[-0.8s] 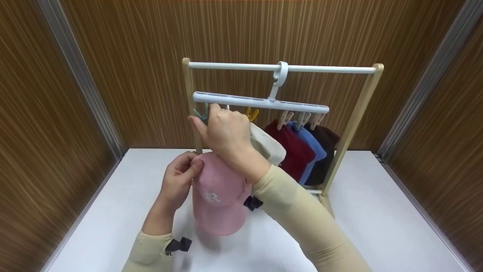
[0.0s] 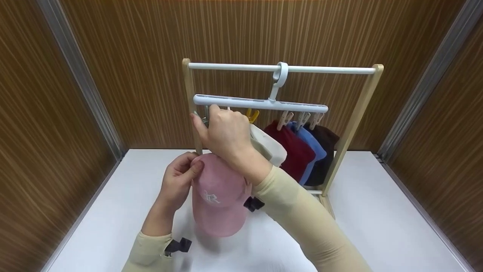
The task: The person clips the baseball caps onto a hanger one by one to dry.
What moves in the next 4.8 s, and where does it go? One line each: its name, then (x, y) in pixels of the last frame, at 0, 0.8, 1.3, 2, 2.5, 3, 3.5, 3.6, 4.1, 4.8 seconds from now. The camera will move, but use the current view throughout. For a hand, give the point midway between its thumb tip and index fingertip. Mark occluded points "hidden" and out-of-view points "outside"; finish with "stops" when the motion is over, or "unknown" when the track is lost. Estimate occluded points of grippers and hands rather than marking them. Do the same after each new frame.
pink baseball cap: (220, 195) (223, 195) (222, 194) (222, 191) stops
left hand: (207, 162) (209, 163) (207, 161) (203, 158) (203, 157) (203, 153) stops
right hand: (208, 117) (219, 131) (225, 133) (228, 136) (228, 138) (227, 139) (229, 141) (228, 142) (224, 143) (229, 160)

